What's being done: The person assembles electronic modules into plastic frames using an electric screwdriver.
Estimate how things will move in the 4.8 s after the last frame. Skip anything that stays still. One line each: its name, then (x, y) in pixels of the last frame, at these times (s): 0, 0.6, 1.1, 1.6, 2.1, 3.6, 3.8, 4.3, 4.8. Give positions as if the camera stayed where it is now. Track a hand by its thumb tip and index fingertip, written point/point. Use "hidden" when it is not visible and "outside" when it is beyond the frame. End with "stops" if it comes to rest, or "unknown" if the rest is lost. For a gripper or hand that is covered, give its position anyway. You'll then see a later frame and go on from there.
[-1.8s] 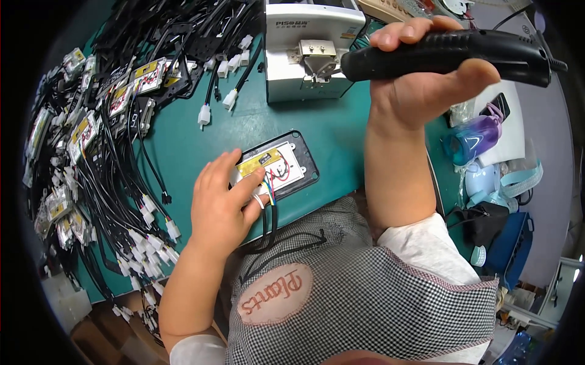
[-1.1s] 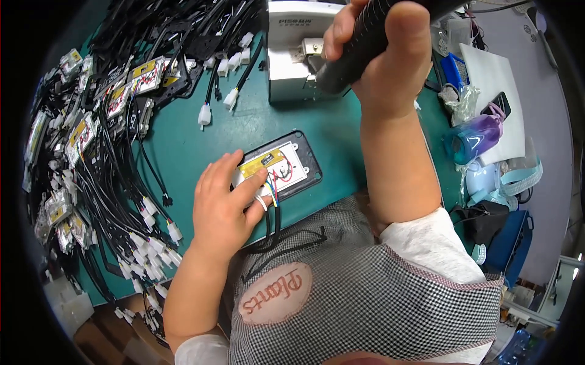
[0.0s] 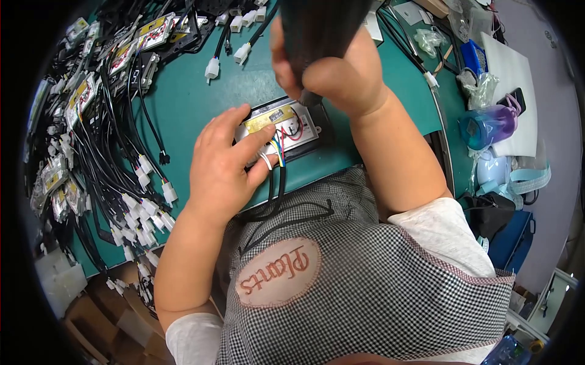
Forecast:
black electric screwdriver: (322, 32) (409, 23) outside (433, 69) (428, 87) outside (422, 17) (284, 128) (226, 98)
white and yellow electronic module with cables: hidden (280, 130) (282, 129) (283, 128) (283, 129) (282, 130) (281, 130) (254, 137) (303, 119)
black rectangular plastic frame: hidden (284, 130) (285, 129) (286, 127) (285, 128) (286, 129) (282, 130) (244, 161) (306, 117)
right hand: (313, 87)/(279, 47) (403, 39)/(353, 19) outside (487, 152)/(382, 54) (467, 181)/(375, 69) (519, 27)/outside (524, 74)/outside (323, 246)/(232, 118) (212, 168)/(214, 105)

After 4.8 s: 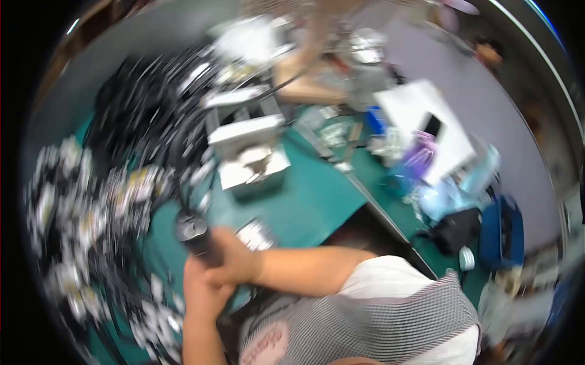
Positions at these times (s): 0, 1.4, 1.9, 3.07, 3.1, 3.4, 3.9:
black electric screwdriver: (198, 239) (276, 162) (271, 173) (275, 162) stops
right hand: (201, 280)/(193, 243) (292, 152)/(261, 153) (263, 207)/(252, 177) (265, 178)/(260, 164) (267, 175)/(260, 162) stops

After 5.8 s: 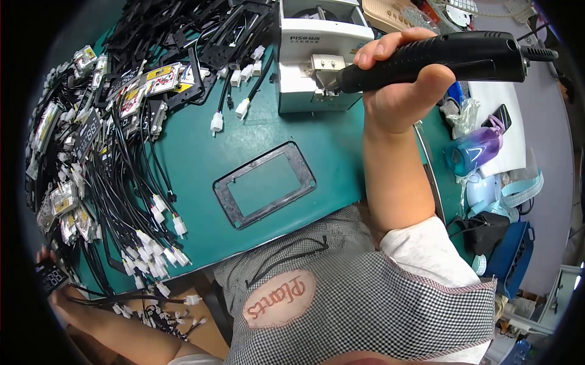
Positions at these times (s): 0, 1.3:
black electric screwdriver: (434, 62) (344, 114)
right hand: (461, 87)/(404, 31) (386, 110)/(321, 72)

